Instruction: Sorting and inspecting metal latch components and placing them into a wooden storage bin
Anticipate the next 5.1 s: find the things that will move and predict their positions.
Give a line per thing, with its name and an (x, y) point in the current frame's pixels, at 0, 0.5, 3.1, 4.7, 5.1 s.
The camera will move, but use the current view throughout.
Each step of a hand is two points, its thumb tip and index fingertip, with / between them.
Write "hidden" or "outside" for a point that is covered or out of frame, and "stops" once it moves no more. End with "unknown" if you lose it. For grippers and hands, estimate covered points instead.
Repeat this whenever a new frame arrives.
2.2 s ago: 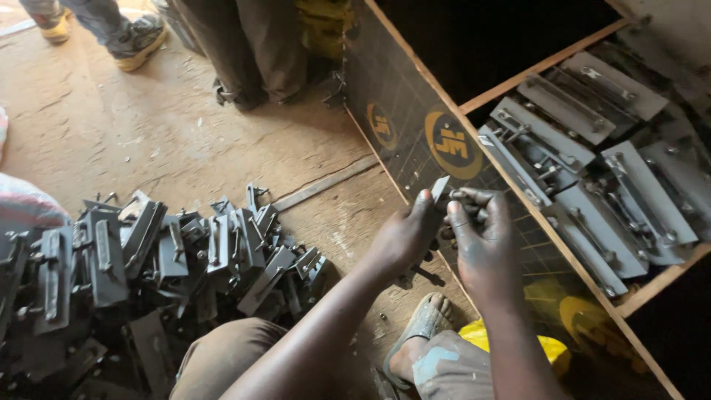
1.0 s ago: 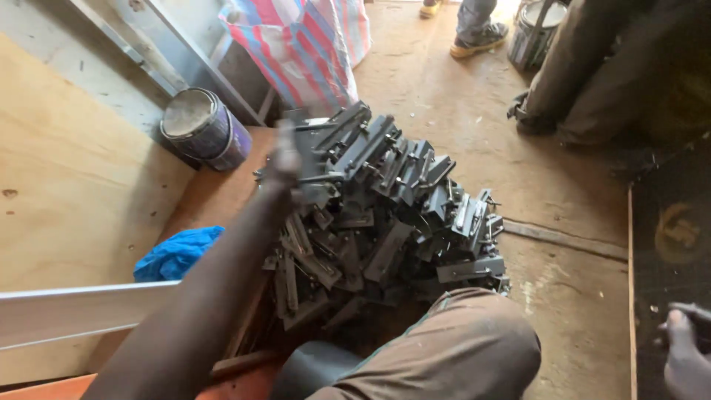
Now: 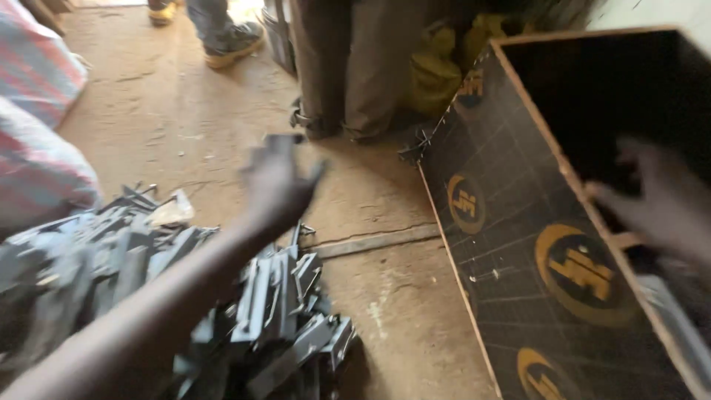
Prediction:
grey metal latch with bolts: hidden hidden (429, 126) (465, 311) (461, 306)
left hand: (325, 164)/(298, 145) (390, 201)/(378, 205) (417, 142)/(414, 124) (462, 345)/(446, 322) (425, 316)/(426, 321)
right hand: (589, 184)/(612, 156) (535, 148)/(558, 101) (537, 168)/(565, 152) (520, 148)/(555, 140) (521, 150)/(557, 139)

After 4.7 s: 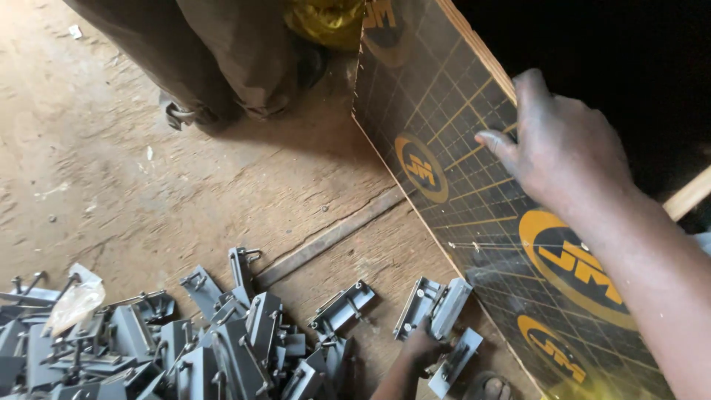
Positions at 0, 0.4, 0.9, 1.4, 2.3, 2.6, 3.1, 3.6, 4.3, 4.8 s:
grey metal latch with bolts: (418, 308) (420, 307) (417, 304) (411, 293) outside outside outside outside outside outside
grey metal latch with bolts: (450, 308) (444, 314) (444, 314) (444, 314) outside (604, 343) outside hidden hidden hidden
left hand: (455, 345)/(432, 315) (407, 330)/(411, 330) (400, 296)/(384, 283) (398, 301)/(392, 294) outside outside outside outside/(552, 381) outside/(551, 395) outside
right hand: (476, 138)/(528, 116) (479, 137)/(530, 112) (470, 117)/(515, 122) (485, 93)/(536, 58) outside/(652, 388) (605, 393)/(627, 363) outside/(630, 372) outside outside outside

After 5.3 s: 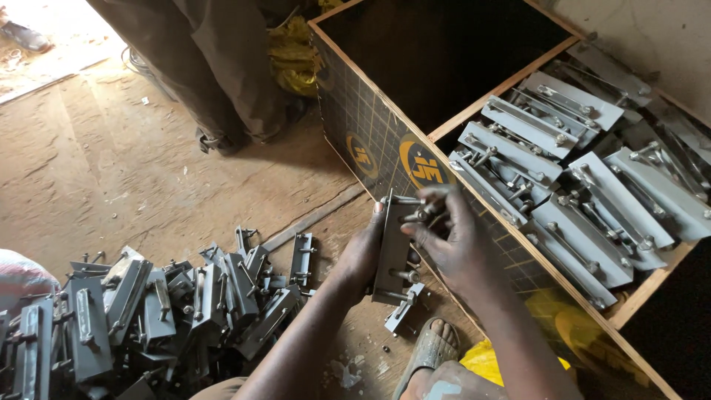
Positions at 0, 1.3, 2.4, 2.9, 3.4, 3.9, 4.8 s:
left hand: (394, 199)/(415, 249) (394, 198)/(412, 254) (394, 201)/(408, 239) (385, 206)/(399, 235) (389, 203)/(403, 240) (379, 202)/(400, 237) (382, 201)/(409, 242)
right hand: (414, 224)/(420, 202) (415, 230)/(420, 215) (412, 219)/(428, 218) (412, 229)/(426, 226) (412, 231)/(424, 214) (408, 228)/(425, 221) (432, 225)/(432, 211)

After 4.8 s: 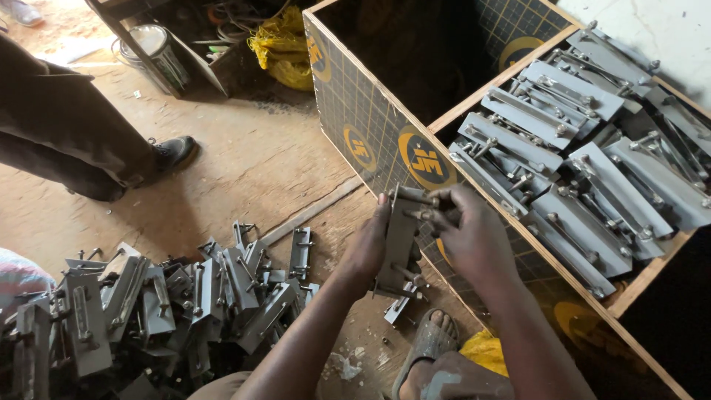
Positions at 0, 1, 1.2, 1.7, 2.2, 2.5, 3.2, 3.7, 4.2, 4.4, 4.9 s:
grey metal latch with bolts: (399, 241) (407, 246) (404, 244) (408, 246) (402, 244) (404, 245) (348, 213) (352, 212) stops
left hand: (383, 192)/(410, 234) (395, 198)/(424, 242) (394, 198)/(421, 241) (405, 197)/(424, 239) (413, 198)/(428, 242) (412, 199)/(428, 242) (312, 175)/(359, 196) (313, 178)/(358, 198) (319, 178)/(362, 200) stops
right hand: (434, 216)/(433, 202) (445, 248)/(441, 213) (447, 241)/(444, 213) (449, 237)/(441, 206) (445, 237)/(446, 210) (443, 238)/(442, 206) (401, 263)/(386, 248) (399, 259)/(396, 238) (404, 268)/(393, 243) (408, 257)/(393, 232) (386, 257)/(383, 247)

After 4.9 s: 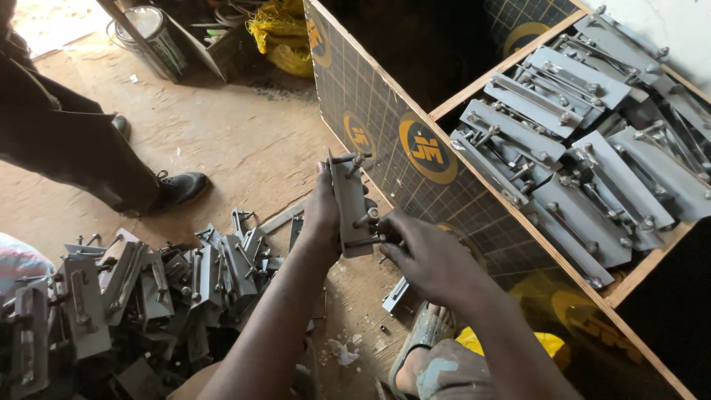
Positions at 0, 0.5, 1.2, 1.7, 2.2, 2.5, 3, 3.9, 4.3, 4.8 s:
right hand: (383, 248)/(380, 238) (373, 233)/(380, 265) (371, 234)/(385, 251) (374, 249)/(376, 222) (367, 239)/(378, 235) (369, 236)/(376, 227) (365, 240)/(371, 225) (361, 236)/(372, 236) (364, 234)/(372, 235) (366, 246)/(369, 226)

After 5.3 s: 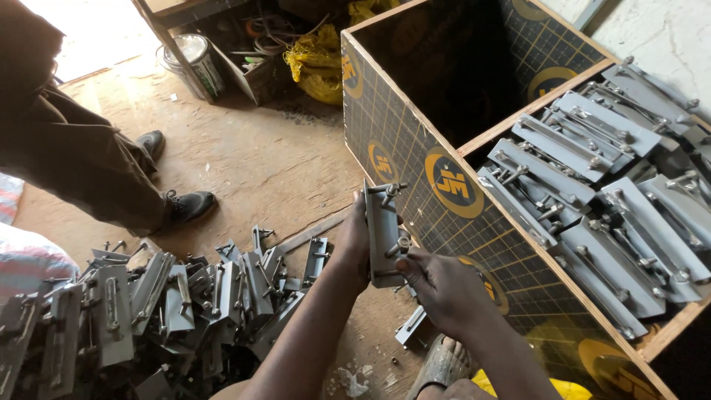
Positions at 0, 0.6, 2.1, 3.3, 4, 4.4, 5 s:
left hand: (358, 192)/(400, 217) (355, 191)/(397, 213) (367, 192)/(394, 222) (367, 194)/(397, 222) (373, 193)/(405, 231) (387, 188)/(401, 227) (367, 190)/(401, 225)
right hand: (397, 264)/(400, 267) (397, 265)/(401, 256) (412, 265)/(417, 259) (411, 260)/(429, 253) (408, 267)/(418, 254) (407, 268)/(409, 261) (406, 262)/(417, 260)

